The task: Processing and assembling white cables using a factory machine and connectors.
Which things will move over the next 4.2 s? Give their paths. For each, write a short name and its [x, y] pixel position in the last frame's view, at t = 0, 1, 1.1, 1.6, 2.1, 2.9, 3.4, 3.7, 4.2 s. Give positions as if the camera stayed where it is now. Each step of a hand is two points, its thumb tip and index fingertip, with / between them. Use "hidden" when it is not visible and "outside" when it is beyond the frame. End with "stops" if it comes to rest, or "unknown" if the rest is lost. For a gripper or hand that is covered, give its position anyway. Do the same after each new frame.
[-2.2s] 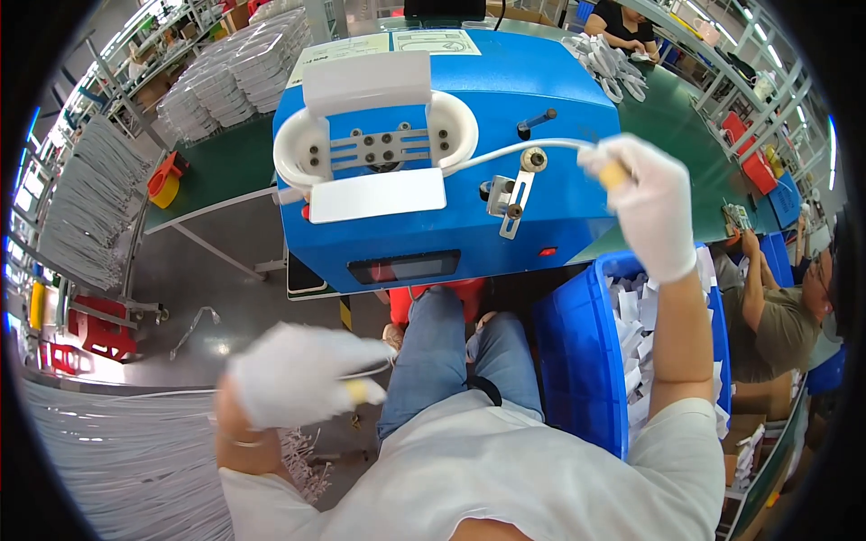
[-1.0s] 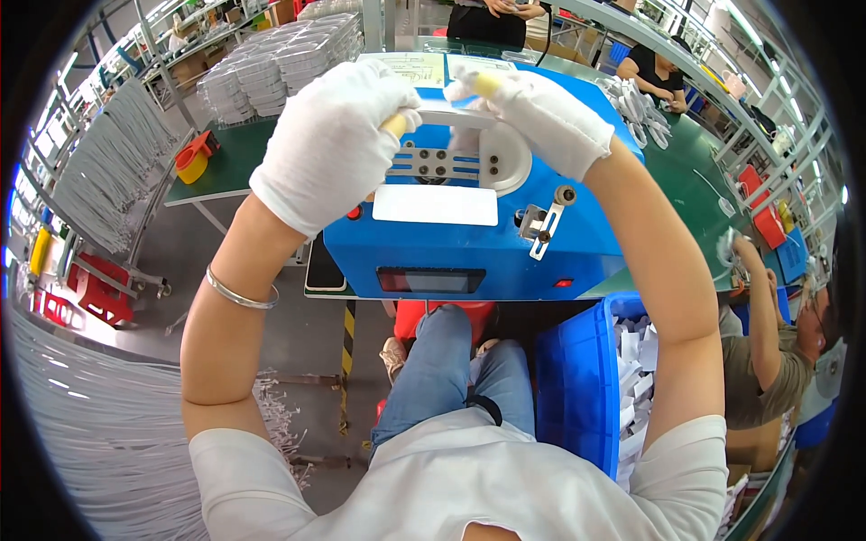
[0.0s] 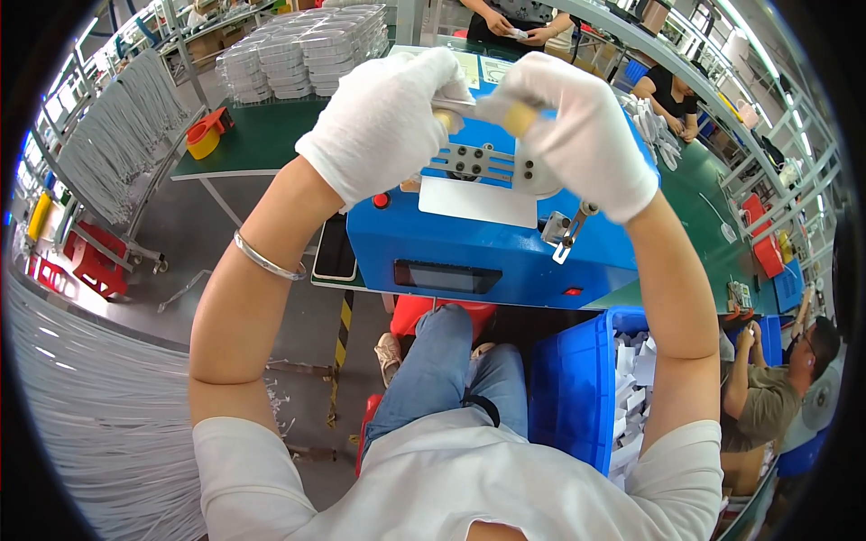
white cable: [530, 179] [507, 175] [493, 174] [648, 206] [677, 262] stops
white paper cable sleeve: [475, 162] [444, 150] [431, 147] [610, 109] [678, 252] stops
white paper cable sleeve: hidden hidden hidden hidden hidden [699, 334] [663, 208] [579, 197] [492, 149]
left hand: [441, 116]/[448, 97] [465, 234]/[471, 202] [447, 225]/[457, 191] [458, 314]/[459, 248] [412, 288]/[405, 265] [518, 295]/[521, 283] [584, 362]/[527, 233] [542, 231]/[506, 205] [408, 105]/[397, 79]
right hand: [521, 120]/[498, 102] [501, 143]/[496, 131] [497, 142]/[492, 133] [671, 138]/[664, 149] [630, 376]/[630, 368] [695, 350]/[696, 350] [702, 253]/[684, 224] [565, 251]/[552, 220] [565, 152]/[561, 136]

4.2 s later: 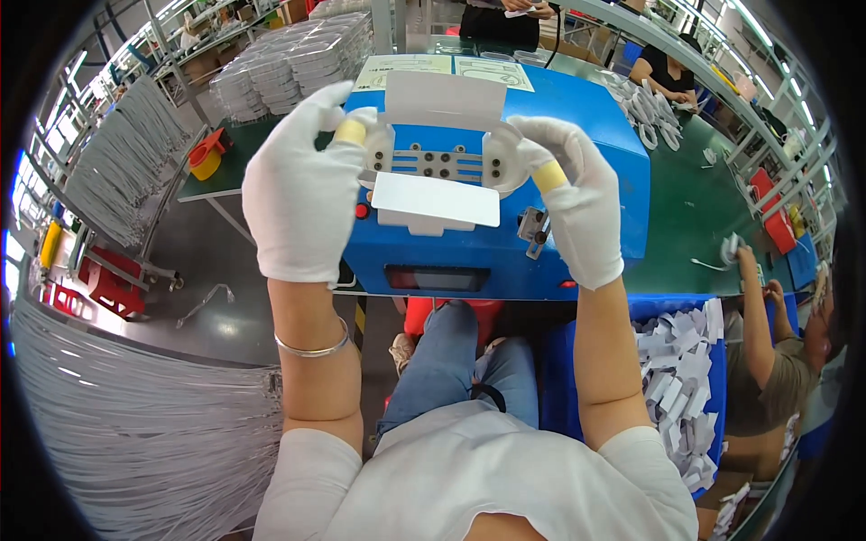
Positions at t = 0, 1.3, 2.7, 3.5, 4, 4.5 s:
white cable: hidden [89, 360] [505, 347] [559, 255] [626, 232] [659, 167]
left hand: [360, 123]/[350, 99] [79, 351]/[79, 347] [361, 356]/[382, 376] [274, 194]/[293, 190] [358, 169]/[356, 179] [335, 226]/[311, 193]
right hand: [522, 145]/[522, 128] [530, 220]/[515, 196] [585, 328]/[591, 276] [746, 317]/[742, 310] [765, 297]/[762, 291] [751, 168]/[746, 169]

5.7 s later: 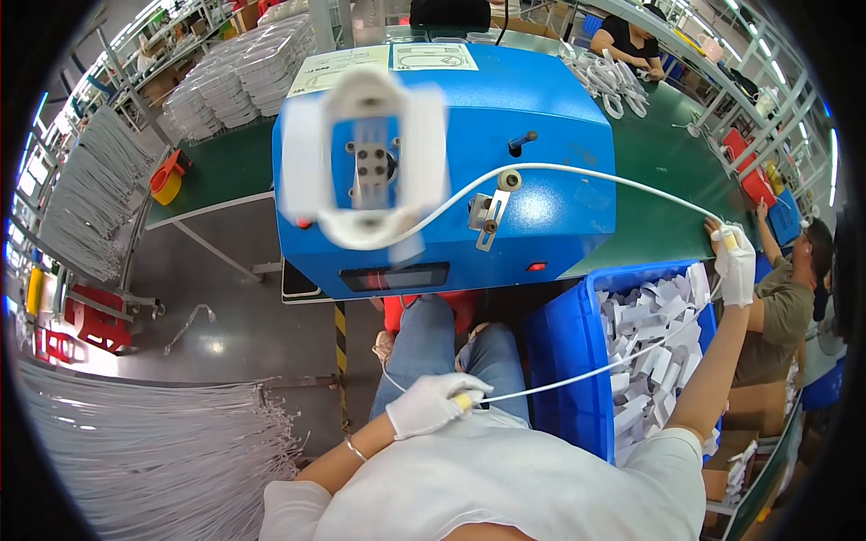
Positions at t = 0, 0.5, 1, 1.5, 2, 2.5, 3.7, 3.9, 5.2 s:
white paper cable sleeve: [365, 160] [365, 160] [365, 160] [365, 160] [368, 158] [378, 163] [380, 164] [384, 165] [646, 197]
white cable: [595, 174] [531, 169] [475, 178] [455, 174] [447, 166] [463, 148] [460, 159] [450, 165] [650, 212]
left hand: [476, 396]/[485, 387] [477, 396]/[487, 384] [486, 387]/[501, 370] [376, 225]/[407, 190] [278, 115]/[300, 102] [332, 125]/[335, 114] [334, 128]/[329, 104] [279, 156]/[267, 119] [356, 308]/[343, 243]
right hand: [725, 226]/[717, 233] [645, 215]/[640, 230] [589, 195]/[585, 217] [549, 100]/[547, 98] [429, 91]/[401, 72] [407, 98]/[394, 89] [366, 106]/[383, 107] [358, 107]/[382, 100] [675, 241]/[674, 233]

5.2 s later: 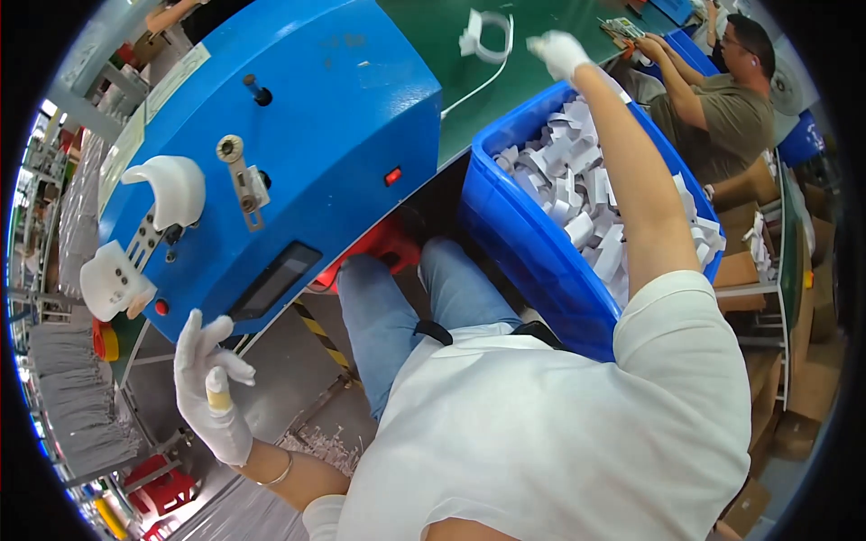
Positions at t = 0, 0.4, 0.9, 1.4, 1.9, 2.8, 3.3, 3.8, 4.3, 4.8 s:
white paper cable sleeve: hidden [575, 162] [436, 187] [126, 261] [128, 245] [126, 256] stops
white cable: hidden hidden hidden hidden hidden outside [148, 412] [271, 309] [300, 254] [318, 145]
left hand: [219, 365]/[195, 309] [219, 347]/[205, 308] [450, 317]/[411, 280] [89, 291]/[77, 274] [125, 312]/[142, 297] unknown
right hand: [550, 59]/[544, 52] [581, 151]/[580, 144] [470, 125]/[453, 102] [170, 157]/[160, 120] [173, 161]/[142, 140] [170, 179]/[126, 168] [148, 479]/[127, 440] [497, 111]/[458, 107] [459, 163]/[458, 173] [493, 91]/[492, 99]

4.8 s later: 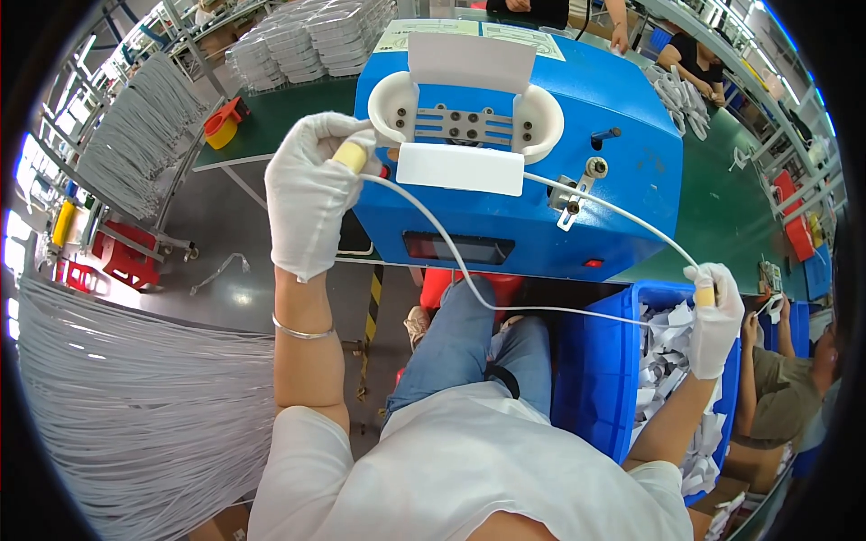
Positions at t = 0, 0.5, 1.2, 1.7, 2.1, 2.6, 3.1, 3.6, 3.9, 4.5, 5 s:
white cable: [636, 220] [657, 181] [648, 168] [618, 167] [579, 158] [546, 170] [541, 142] [532, 143] [530, 144] [539, 146] [465, 77]
left hand: [366, 129]/[365, 127] [391, 145]/[380, 135] [401, 273]/[410, 250] [506, 369]/[516, 356] [496, 368]/[506, 351] [512, 368]/[527, 353] [456, 42]/[483, 38] [374, 67]/[394, 59] [407, 79]/[417, 58] [435, 76]/[443, 46] [437, 79]/[436, 64]
right hand: [701, 272]/[695, 275] [737, 213]/[730, 215] [722, 196]/[714, 212] [717, 233]/[711, 249] [679, 231]/[675, 238] [656, 213]/[653, 217] [608, 69]/[608, 65] [531, 69]/[518, 48] [517, 101]/[507, 81] [482, 73]/[472, 62] [494, 80]/[485, 70]

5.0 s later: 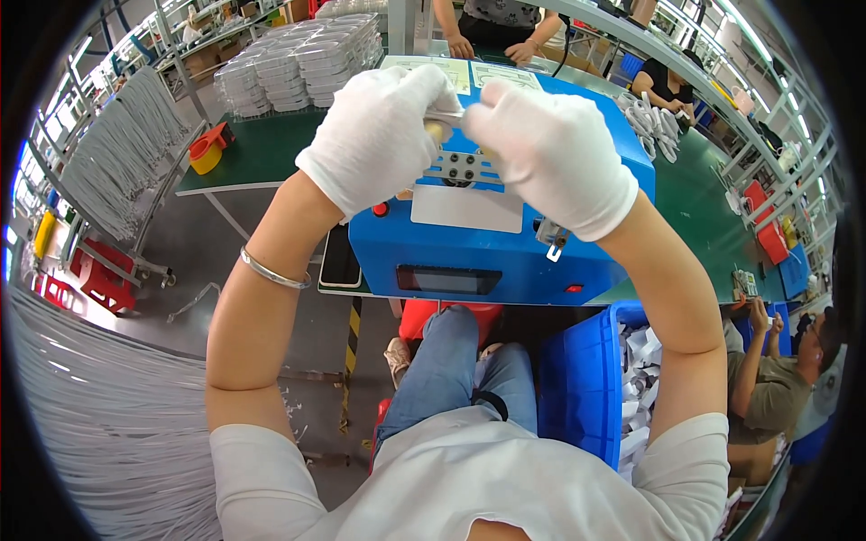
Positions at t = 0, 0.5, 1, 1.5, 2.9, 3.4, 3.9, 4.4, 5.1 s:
white paper cable sleeve: [467, 169] [466, 170] [470, 167] [669, 182] [690, 265] [690, 265] [690, 265] [690, 265] hidden
white cable: [460, 119] [545, 175] [546, 184] [692, 225] [692, 279] [692, 279] [692, 279] [692, 279] hidden
white paper cable sleeve: hidden hidden hidden hidden [602, 324] [470, 155] [480, 155] [472, 169] [424, 165]
left hand: [437, 122]/[438, 108] [366, 150]/[361, 112] [431, 210]/[451, 206] [449, 328]/[421, 225] [556, 309]/[587, 289] [382, 128]/[386, 109] [387, 191]/[401, 198] [358, 219]/[358, 210] [54, 270]/[57, 282]
right hand: [491, 126]/[484, 117] [474, 111]/[476, 118] [490, 139]/[476, 124] [689, 198]/[683, 199] [587, 330]/[578, 323] [564, 164]/[563, 140] [538, 133]/[529, 110] [550, 132]/[548, 99] [572, 202]/[549, 137]

